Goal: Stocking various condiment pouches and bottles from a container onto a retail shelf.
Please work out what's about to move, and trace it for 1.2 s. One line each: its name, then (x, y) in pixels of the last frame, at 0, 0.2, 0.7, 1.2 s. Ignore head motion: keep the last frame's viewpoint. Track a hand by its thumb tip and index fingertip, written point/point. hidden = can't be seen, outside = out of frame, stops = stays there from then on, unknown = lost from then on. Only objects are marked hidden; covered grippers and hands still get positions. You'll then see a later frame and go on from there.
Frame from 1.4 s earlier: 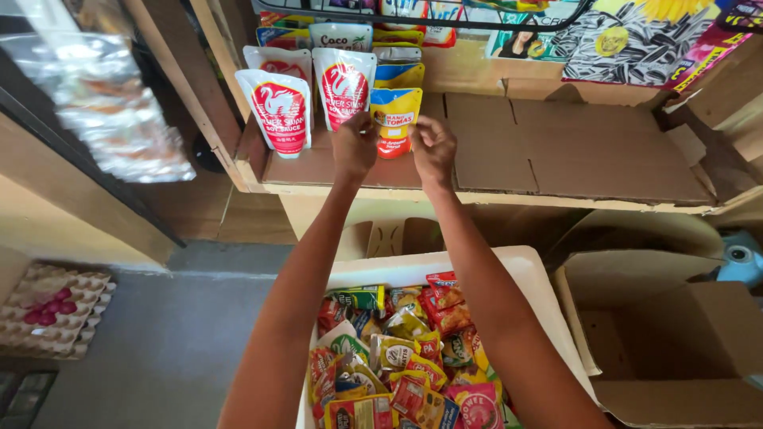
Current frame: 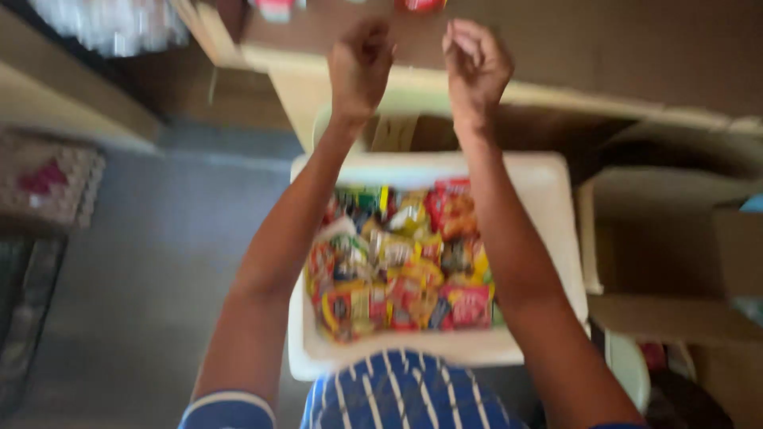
left hand: (389, 42)/(383, 26) (394, 103)/(396, 93) (396, 226)/(400, 215) (404, 246)/(403, 234)
right hand: (447, 39)/(454, 28) (418, 101)/(422, 95) (408, 216)/(404, 209) (409, 236)/(407, 232)

